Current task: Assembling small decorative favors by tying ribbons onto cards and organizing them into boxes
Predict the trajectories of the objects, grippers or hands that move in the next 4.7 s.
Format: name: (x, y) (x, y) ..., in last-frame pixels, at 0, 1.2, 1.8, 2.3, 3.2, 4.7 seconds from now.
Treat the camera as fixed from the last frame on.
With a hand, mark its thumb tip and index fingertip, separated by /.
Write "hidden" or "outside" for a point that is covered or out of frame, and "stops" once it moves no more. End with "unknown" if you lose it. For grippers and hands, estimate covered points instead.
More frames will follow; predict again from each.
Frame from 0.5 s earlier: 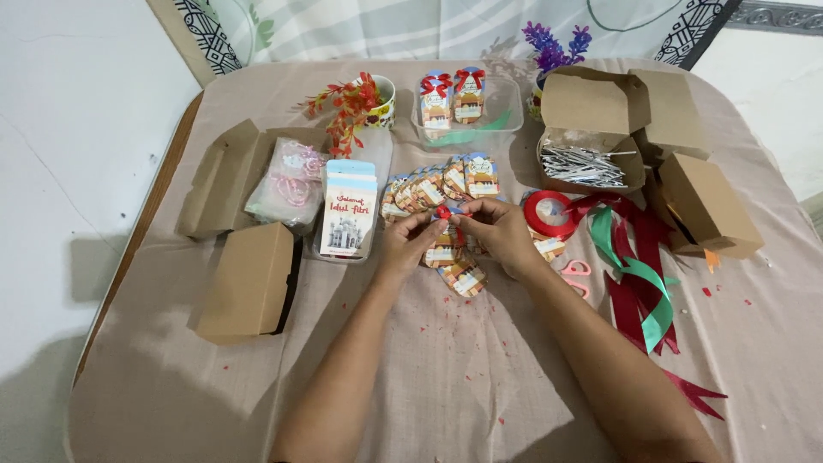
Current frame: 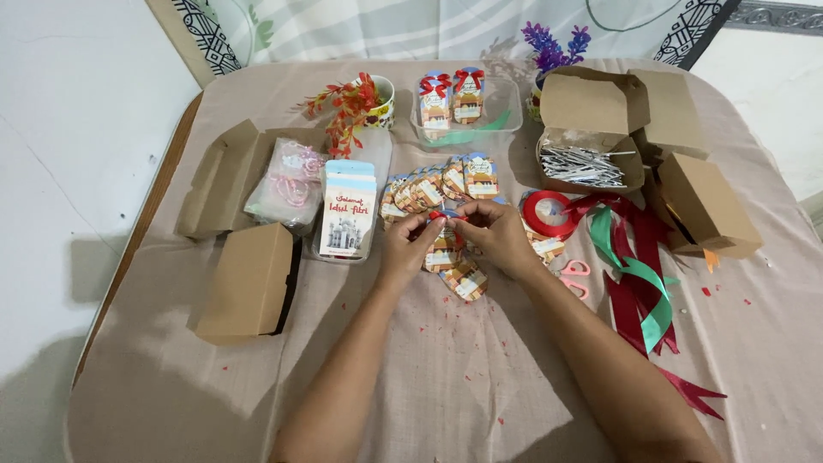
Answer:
left hand: (448, 217)/(446, 221) (445, 219)/(445, 229) (447, 217)/(440, 236) (445, 215)/(444, 216) stops
right hand: (448, 228)/(452, 219) (451, 224)/(449, 202) (450, 231)/(453, 225) (446, 227)/(452, 220) (447, 227)/(452, 225) (452, 220)/(451, 216)

